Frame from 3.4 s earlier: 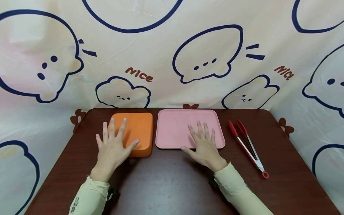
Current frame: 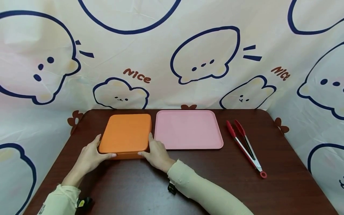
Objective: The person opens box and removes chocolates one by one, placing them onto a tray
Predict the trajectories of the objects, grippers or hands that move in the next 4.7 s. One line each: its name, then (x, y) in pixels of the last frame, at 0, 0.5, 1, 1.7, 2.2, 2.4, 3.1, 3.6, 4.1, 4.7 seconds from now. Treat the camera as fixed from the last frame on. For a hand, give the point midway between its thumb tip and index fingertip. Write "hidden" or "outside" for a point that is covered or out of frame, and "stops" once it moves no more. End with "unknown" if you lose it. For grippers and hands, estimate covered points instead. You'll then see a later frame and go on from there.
orange square box lid: (126, 133) (126, 130) (125, 127) (128, 123) (135, 133) (137, 138) (139, 166) (138, 178) (133, 177) (128, 174)
left hand: (105, 144) (106, 141) (105, 136) (100, 128) (109, 137) (111, 141) (112, 168) (109, 182) (107, 173) (102, 169)
right hand: (141, 142) (141, 137) (142, 130) (148, 128) (156, 136) (157, 140) (162, 168) (161, 182) (154, 178) (148, 174)

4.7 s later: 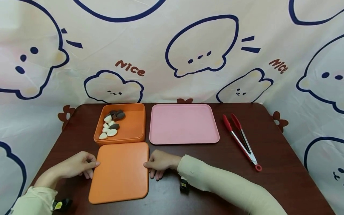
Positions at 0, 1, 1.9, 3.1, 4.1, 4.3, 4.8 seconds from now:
orange square box lid: (121, 171) (94, 174) (96, 177) stops
red and steel tongs: (242, 141) (242, 141) (242, 141) (242, 141) (242, 139) (243, 136) (245, 132)
left hand: (95, 167) (70, 167) (68, 153) (96, 117) stops
right hand: (143, 171) (119, 178) (127, 170) (205, 140) (239, 141) (242, 138) (243, 135)

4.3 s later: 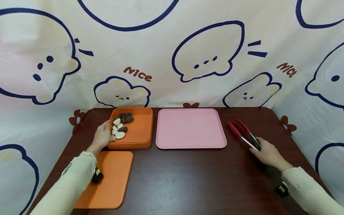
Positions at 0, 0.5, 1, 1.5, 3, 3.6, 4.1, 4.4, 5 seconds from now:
red and steel tongs: (251, 140) (252, 136) (245, 133) (224, 132) (175, 132) (162, 131) (152, 129) (148, 130) (142, 129)
right hand: (249, 143) (250, 139) (241, 136) (221, 136) (172, 135) (158, 133) (149, 131) (146, 128) (142, 128)

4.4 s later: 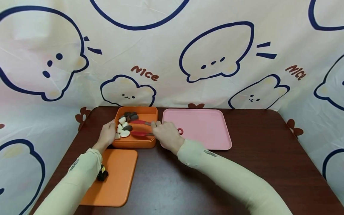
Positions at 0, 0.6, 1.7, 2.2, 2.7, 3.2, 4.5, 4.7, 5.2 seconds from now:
red and steel tongs: (154, 129) (148, 129) (153, 129) (162, 131) (174, 130) (185, 128) (187, 124) (187, 124) (191, 121)
dark oval chocolate: (127, 128) (128, 128) (129, 125) (135, 124) (147, 117) (159, 113) hidden hidden (170, 115)
right hand: (152, 127) (147, 127) (149, 131) (160, 133) (171, 132) (181, 129) (183, 129) (183, 128) (187, 126)

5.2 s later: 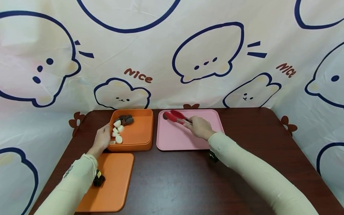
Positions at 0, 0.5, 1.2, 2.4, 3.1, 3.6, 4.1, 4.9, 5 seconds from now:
red and steel tongs: (186, 122) (185, 120) (174, 120) (150, 123) (145, 122) (147, 122) (150, 122) (158, 124) (159, 123)
dark oval chocolate: (130, 121) (130, 121) (130, 121) (130, 121) (131, 121) (130, 120) (129, 120) (134, 116) (135, 116)
right hand: (183, 127) (182, 125) (169, 124) (147, 122) (143, 125) (146, 124) (146, 125) (155, 125) (156, 125)

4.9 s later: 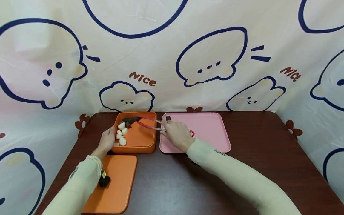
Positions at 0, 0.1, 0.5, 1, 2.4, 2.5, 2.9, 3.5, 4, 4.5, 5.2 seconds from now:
red and steel tongs: (161, 126) (162, 126) (170, 125) (181, 127) (192, 126) (192, 126) (195, 124) (194, 120) (181, 124) (168, 126) (156, 126)
dark oval chocolate: (138, 118) (139, 118) (145, 114) (156, 113) hidden hidden (175, 117) stops
right hand: (158, 128) (159, 128) (165, 126) (176, 129) (189, 130) (189, 129) (192, 129) (190, 126) (175, 128) (164, 130) (153, 130)

